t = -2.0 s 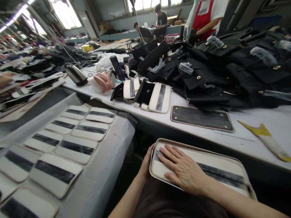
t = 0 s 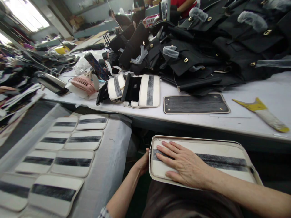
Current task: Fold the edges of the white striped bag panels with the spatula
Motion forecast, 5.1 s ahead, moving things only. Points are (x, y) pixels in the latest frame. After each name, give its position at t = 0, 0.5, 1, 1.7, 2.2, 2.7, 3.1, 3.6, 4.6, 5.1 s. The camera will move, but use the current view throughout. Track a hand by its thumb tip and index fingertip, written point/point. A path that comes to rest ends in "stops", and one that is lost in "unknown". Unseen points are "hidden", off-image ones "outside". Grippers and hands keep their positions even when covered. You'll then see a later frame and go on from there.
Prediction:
white bag panel with dark stripe and raised edges: (203, 163) (204, 164) (205, 164) (206, 163) (203, 166) (198, 161) (195, 164) (195, 167) (194, 164) (185, 163)
left hand: (149, 148)/(163, 153) (152, 151)/(157, 144) (154, 153)/(158, 144) (155, 152)/(156, 145) (154, 152)/(157, 145) (152, 151)/(156, 142) (153, 152)/(153, 141) (152, 152)/(153, 142) (151, 147)/(161, 148) unknown
right hand: (167, 174)/(156, 155) (168, 174)/(156, 155) (168, 173)/(157, 155) (168, 172)/(157, 154) (167, 172)/(156, 154) (167, 171)/(155, 155) (169, 174)/(159, 150) (181, 149)/(173, 136) (159, 168)/(149, 158) (157, 167)/(148, 157)

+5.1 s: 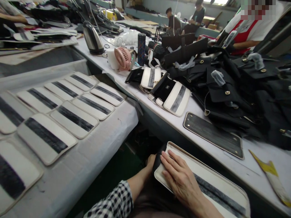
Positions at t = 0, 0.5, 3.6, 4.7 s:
white bag panel with dark stripe and raised edges: (201, 183) (205, 189) (200, 184) (201, 184)
right hand: (165, 171)/(160, 158) (166, 172)/(161, 158) (262, 204)/(232, 198) outside

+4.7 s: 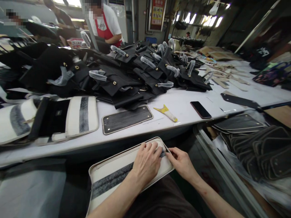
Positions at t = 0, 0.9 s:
white bag panel with dark stripe and raised edges: (132, 171) (133, 165)
right hand: (167, 152)/(165, 153) (171, 148)/(169, 155)

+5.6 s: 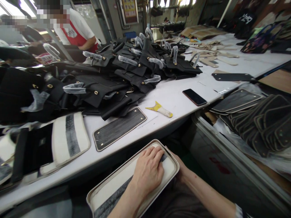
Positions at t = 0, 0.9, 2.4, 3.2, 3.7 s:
white bag panel with dark stripe and raised edges: (133, 180) (128, 182) (124, 189) (128, 190) (127, 193)
left hand: (162, 164)/(167, 154) (161, 166)/(165, 159) (161, 170)/(165, 156) (159, 169)/(163, 158) (156, 169)/(162, 158)
right hand: (166, 147)/(157, 153) (168, 151)/(165, 152) (166, 164)/(162, 156) (159, 160)/(166, 151) (160, 161)/(165, 150)

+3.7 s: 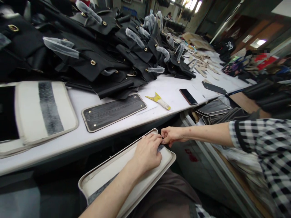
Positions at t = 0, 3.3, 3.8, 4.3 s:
white bag panel with dark stripe and raised edges: (126, 174) (143, 150) (139, 164) (140, 168)
left hand: (159, 152)/(165, 143) (143, 145)/(148, 136) (145, 146)/(149, 136) (125, 153)/(127, 146)

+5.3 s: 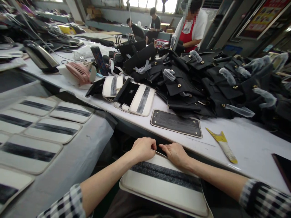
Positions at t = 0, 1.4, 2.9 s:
white bag panel with dark stripe and raised edges: (165, 180) (162, 178) (159, 175)
left hand: (151, 151)/(155, 152) (139, 150)/(142, 148) (138, 157)/(141, 156)
right hand: (160, 145)/(164, 155) (146, 146)/(143, 143) (136, 143)/(138, 150)

